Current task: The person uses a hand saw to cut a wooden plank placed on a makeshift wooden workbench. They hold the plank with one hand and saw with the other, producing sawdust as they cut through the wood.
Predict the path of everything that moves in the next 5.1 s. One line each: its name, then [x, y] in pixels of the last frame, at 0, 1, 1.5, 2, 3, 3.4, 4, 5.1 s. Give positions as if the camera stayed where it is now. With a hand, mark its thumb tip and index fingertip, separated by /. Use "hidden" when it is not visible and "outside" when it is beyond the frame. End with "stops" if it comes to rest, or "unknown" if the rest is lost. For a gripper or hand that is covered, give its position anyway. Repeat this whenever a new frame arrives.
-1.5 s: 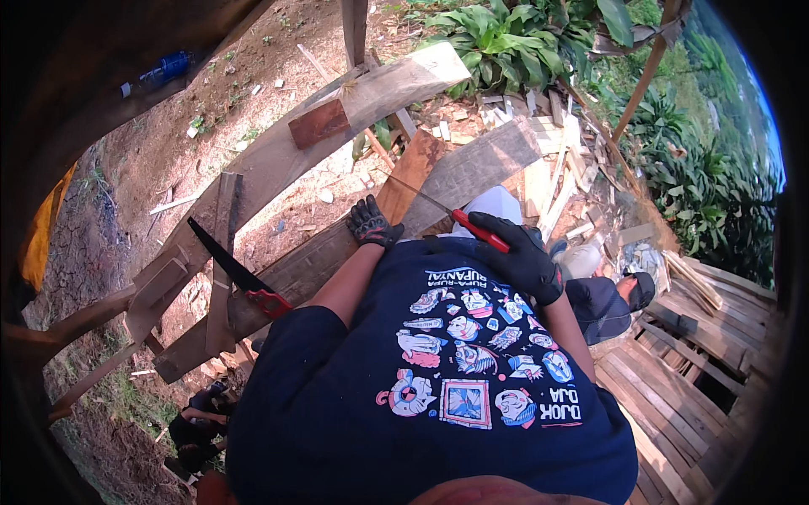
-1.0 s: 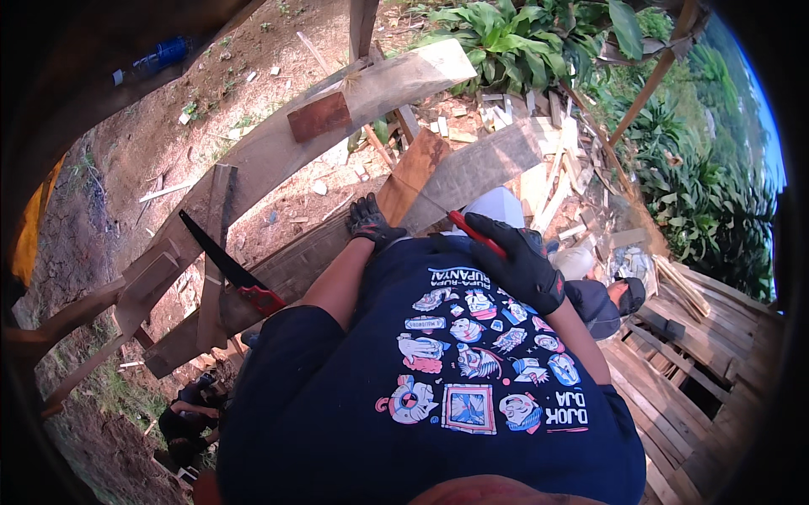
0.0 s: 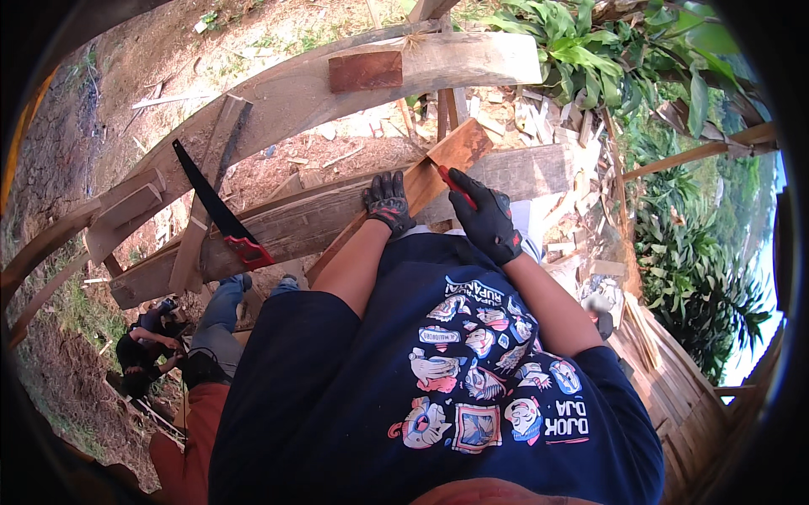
red-handled saw with narrow steel blade: [439, 168] [433, 162] [476, 209] [481, 214] [446, 176] [445, 171] [490, 222] [424, 144]
right hand: [456, 197]/[454, 174] [444, 181]/[448, 160] [491, 250]/[495, 218] [500, 248]/[501, 218] [462, 213]/[468, 185] [461, 209]/[464, 183] [517, 267]/[520, 237] [436, 166]/[438, 149]

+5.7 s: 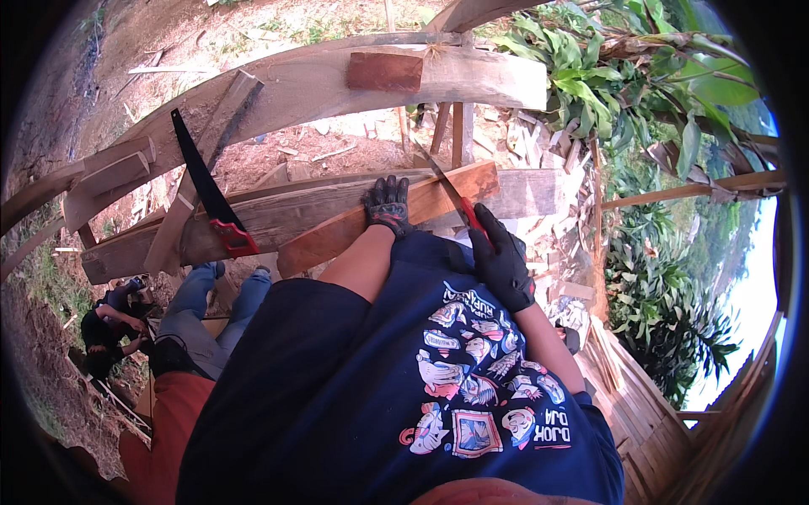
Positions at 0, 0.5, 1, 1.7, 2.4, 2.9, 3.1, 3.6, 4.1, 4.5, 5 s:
red-handled saw with narrow steel blade: [461, 203] [478, 228] [431, 159] [480, 222] [480, 221] [450, 190] [450, 192] [463, 216] [463, 213] [482, 214] [497, 256]
long reddish-brown wooden plank: [416, 201] [414, 202] [411, 204] [416, 197] [410, 200] [410, 201] [410, 203] [420, 199] [418, 183] [432, 190] [430, 197]
left hand: [412, 226]/[402, 177] [409, 228]/[401, 180] [407, 228]/[400, 184] [413, 225]/[400, 176] [410, 227]/[397, 180] [411, 229]/[398, 181] [408, 231]/[395, 185] [415, 226]/[403, 180] [421, 209]/[398, 177] [420, 211]/[415, 191] [420, 210]/[422, 192]
right hand: [473, 234]/[481, 210] [497, 263]/[499, 237] [437, 176]/[438, 163] [497, 252]/[499, 232] [495, 248]/[496, 228] [456, 215]/[454, 196] [462, 219]/[461, 200] [467, 251]/[473, 226] [470, 248]/[475, 221] [489, 248]/[499, 219] [507, 300]/[515, 273]

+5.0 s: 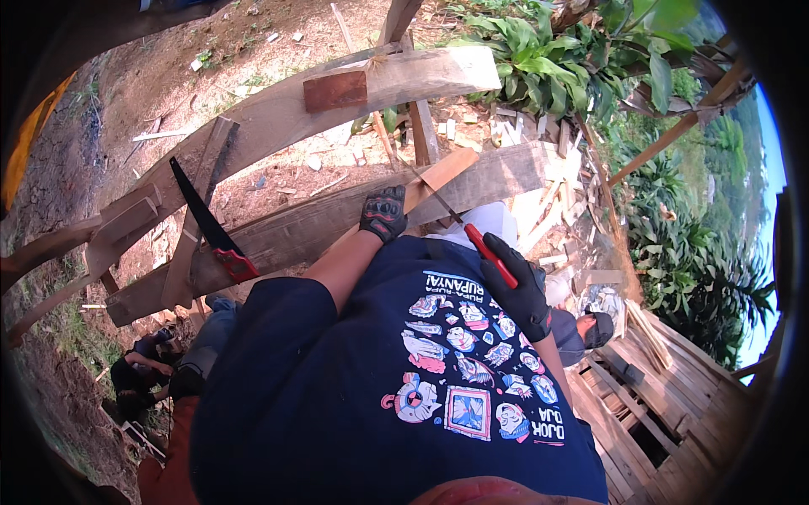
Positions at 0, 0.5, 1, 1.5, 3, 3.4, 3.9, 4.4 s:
red-handled saw with narrow steel blade: [464, 225] [469, 222] [420, 176] [426, 177] [430, 184] [409, 166] [436, 183] [479, 229]
right hand: [486, 268]/[489, 239] [497, 259]/[494, 235] [436, 203]/[431, 184] [446, 202]/[446, 183] [450, 208]/[446, 189] [422, 184]/[419, 170] [454, 214]/[457, 193] [507, 279]/[509, 240]

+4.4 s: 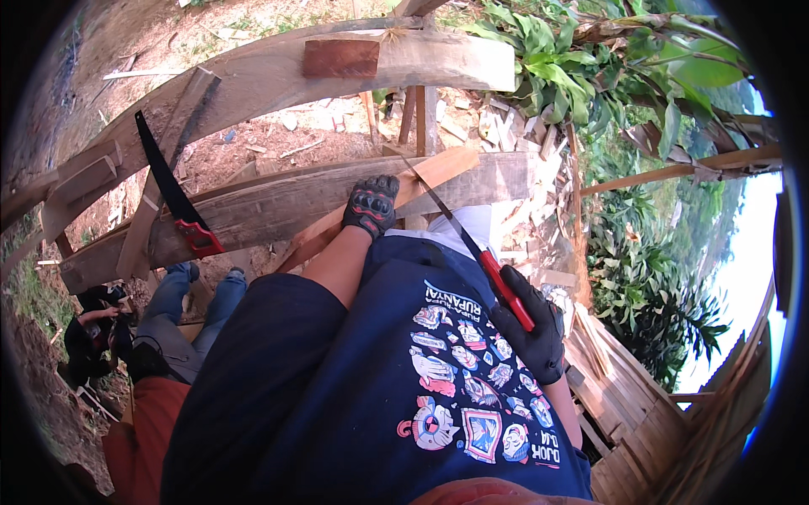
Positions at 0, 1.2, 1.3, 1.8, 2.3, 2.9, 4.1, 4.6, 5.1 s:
red-handled saw with narrow steel blade: [478, 252] [399, 140] [419, 156] [483, 246] [459, 230] [420, 181] [478, 260] [420, 183] [416, 176]
right hand: [498, 308]/[506, 270] [413, 148]/[412, 138] [438, 167]/[437, 155] [510, 291]/[510, 263] [492, 269]/[490, 240] [433, 215]/[431, 191] [495, 307]/[498, 277] [431, 216]/[428, 189] [430, 207]/[429, 182]

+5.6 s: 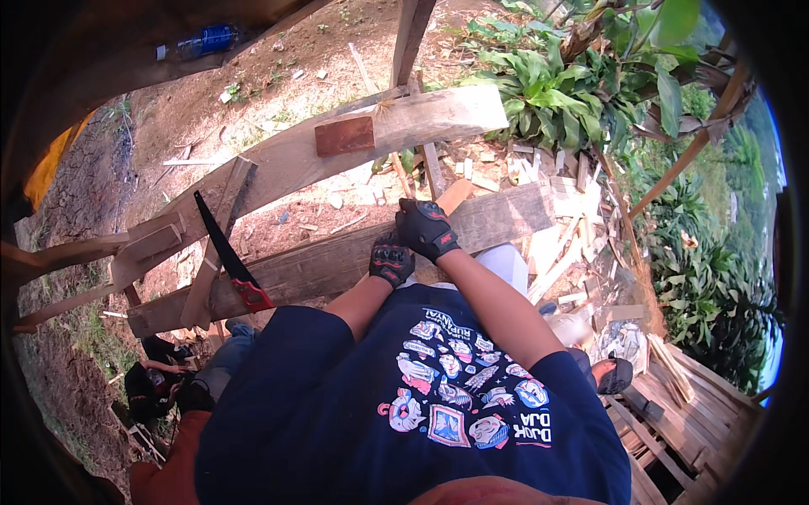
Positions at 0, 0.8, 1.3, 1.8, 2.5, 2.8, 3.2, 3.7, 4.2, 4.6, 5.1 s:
red-handled saw with narrow steel blade: [404, 205] [417, 213] [460, 260] [424, 226] [420, 220] [384, 194] [433, 216] [459, 260] [431, 231] [425, 217] [415, 213]
long reddish-brown wooden plank: [413, 235] [424, 235] [425, 236] [428, 235] [425, 237] [425, 251] [432, 241] stops
right hand: [403, 212]/[404, 203] [432, 233]/[435, 214] [484, 291]/[483, 265] [446, 249]/[441, 230] [437, 242]/[430, 223] [389, 202]/[389, 196] [448, 230]/[450, 217] [482, 297]/[480, 268] [450, 258]/[449, 237] [441, 233]/[440, 219] [428, 229]/[429, 217]

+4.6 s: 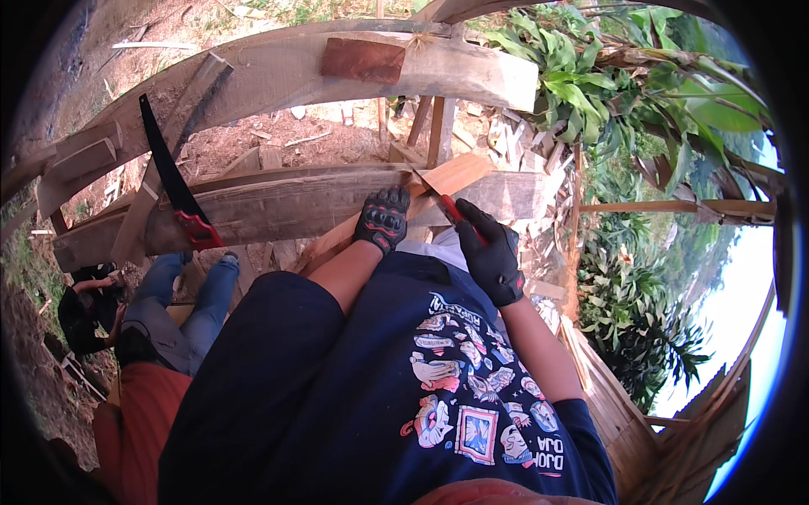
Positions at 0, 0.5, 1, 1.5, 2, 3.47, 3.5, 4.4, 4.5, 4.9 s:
red-handled saw with narrow steel blade: [444, 198] [435, 191] [425, 181] [432, 191] [411, 165] [501, 280] [500, 281] [487, 283] [489, 283] [484, 267]
long reddish-brown wooden plank: [416, 196] [415, 199] [415, 195] [418, 198] [412, 198] [389, 177] [388, 176] [379, 172] [371, 185] [375, 186]
left hand: [401, 212]/[403, 190] [403, 212]/[404, 190] [404, 211]/[404, 189] [408, 217]/[407, 192] [405, 224]/[407, 197] [392, 198]/[378, 166] [390, 196]/[375, 163] [386, 184]/[371, 156] [387, 185]/[372, 159] [380, 158]/[362, 166]
right hand: [460, 225]/[459, 204] [449, 218]/[448, 199] [433, 204]/[434, 190] [447, 220]/[445, 197] [420, 190]/[418, 172] [488, 322]/[502, 294] [488, 323]/[503, 295] [487, 326]/[493, 291] [491, 330]/[495, 295] [490, 316]/[496, 281]

